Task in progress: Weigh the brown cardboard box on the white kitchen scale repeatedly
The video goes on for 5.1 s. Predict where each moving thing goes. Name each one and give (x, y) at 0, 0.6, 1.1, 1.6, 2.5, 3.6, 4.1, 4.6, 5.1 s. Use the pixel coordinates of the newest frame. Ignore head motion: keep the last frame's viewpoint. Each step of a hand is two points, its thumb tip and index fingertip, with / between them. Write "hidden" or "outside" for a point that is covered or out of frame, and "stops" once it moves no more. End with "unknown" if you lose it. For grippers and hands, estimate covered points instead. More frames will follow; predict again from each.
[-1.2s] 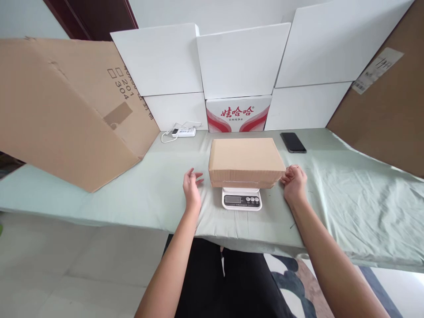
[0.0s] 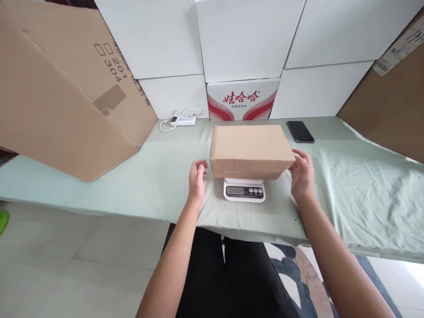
small brown cardboard box: (250, 151) (249, 124) (245, 133) (245, 133) (245, 133) (256, 146) (253, 151) stops
left hand: (202, 164)/(206, 166) (219, 131)/(221, 128) (187, 133)/(193, 129) (181, 136)/(189, 131) (198, 133)/(206, 132) (207, 160)/(218, 151) (207, 161)/(217, 159) (206, 162)/(216, 158) (203, 160)/(213, 155)
right hand: (298, 157)/(291, 153) (275, 134)/(277, 118) (291, 134)/(294, 126) (301, 137)/(299, 132) (287, 134)/(283, 138) (283, 163)/(298, 138) (284, 166)/(291, 144) (287, 165)/(292, 145) (299, 164)/(299, 145)

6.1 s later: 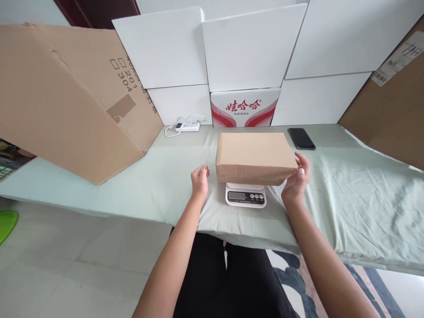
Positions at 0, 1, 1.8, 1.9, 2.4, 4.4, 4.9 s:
small brown cardboard box: (255, 158) (255, 158) (255, 158) (255, 158) (255, 158) (248, 138) (247, 138)
left hand: (206, 165)/(203, 178) (195, 161)/(190, 173) (195, 161)/(189, 173) (195, 161)/(189, 172) (195, 160)/(190, 172) (216, 139)/(222, 137) (181, 137)/(186, 131)
right hand: (300, 168)/(294, 155) (287, 168)/(300, 178) (288, 169)/(303, 178) (288, 169)/(302, 178) (287, 169)/(303, 177) (268, 144)/(270, 134) unknown

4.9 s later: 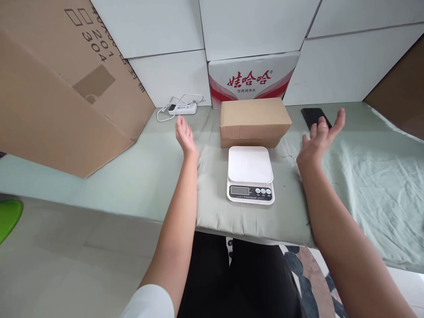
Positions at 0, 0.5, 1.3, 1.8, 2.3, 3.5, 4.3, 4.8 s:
small brown cardboard box: (254, 122) (254, 122) (254, 122) (253, 122) (264, 110) (264, 145) (274, 101) (256, 120)
left hand: (173, 121)/(180, 114) (177, 124)/(183, 118) (205, 125)/(218, 123) (216, 124)/(225, 126) (216, 129)/(223, 120) (183, 160)/(191, 142) (209, 127)/(226, 116) (218, 126)/(227, 123)

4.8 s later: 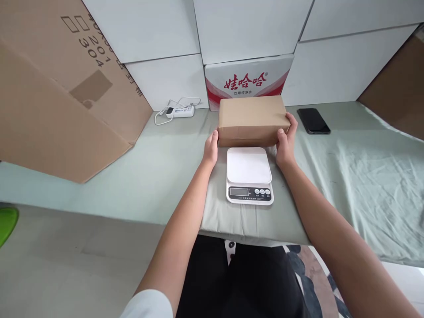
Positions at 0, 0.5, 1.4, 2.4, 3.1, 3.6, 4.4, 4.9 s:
small brown cardboard box: (252, 121) (252, 123) (252, 124) (253, 120) (267, 143) (264, 146) stops
left hand: (215, 128)/(224, 125) (216, 128)/(223, 126) (215, 128)/(224, 129) (215, 128)/(224, 127) (211, 168)/(219, 150) (206, 169)/(211, 149) (189, 166)/(201, 147) (209, 167)/(220, 153)

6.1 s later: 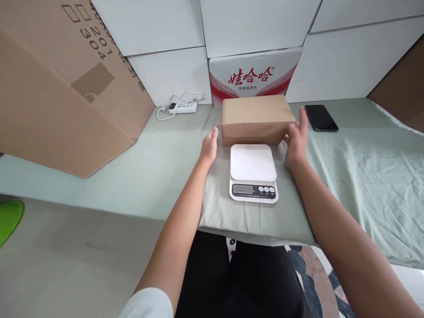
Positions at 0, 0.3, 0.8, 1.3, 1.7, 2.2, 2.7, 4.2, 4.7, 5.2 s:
small brown cardboard box: (257, 119) (257, 119) (257, 119) (257, 119) (255, 120) (258, 114) (268, 137) (280, 101) (262, 116) (258, 120)
left hand: (208, 122)/(216, 122) (174, 119)/(185, 118) (182, 123)/(193, 120) (188, 125)/(197, 122) (214, 126)/(224, 124) (220, 127)/(226, 120) (210, 170)/(221, 148) (209, 138)/(220, 121) (222, 127)/(229, 124) (211, 123)/(216, 122)
right hand: (293, 122)/(306, 108) (350, 127)/(365, 120) (345, 128)/(350, 117) (335, 126)/(339, 116) (286, 127)/(290, 111) (285, 130)/(298, 103) (299, 173)/(331, 135) (320, 126)/(341, 86) (288, 129)/(297, 108) (300, 123)/(308, 107)

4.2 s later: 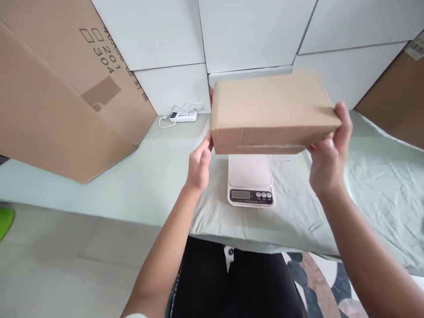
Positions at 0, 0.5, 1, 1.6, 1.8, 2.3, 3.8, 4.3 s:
small brown cardboard box: (272, 114) (257, 127) (254, 130) (254, 130) (254, 130) (253, 131) (262, 151) (262, 151)
left hand: (207, 146)/(218, 130) (220, 136)/(227, 133) (210, 132)/(215, 131) (200, 134)/(204, 130) (207, 134)/(213, 132) (218, 136)/(225, 135) (194, 172)/(200, 153) (199, 171)/(209, 155)
right hand: (308, 136)/(323, 103) (282, 139)/(289, 119) (292, 134)/(299, 119) (304, 134)/(310, 123) (292, 136)/(296, 123) (276, 139)/(285, 123) (322, 171)/(334, 142) (317, 168)/(311, 145)

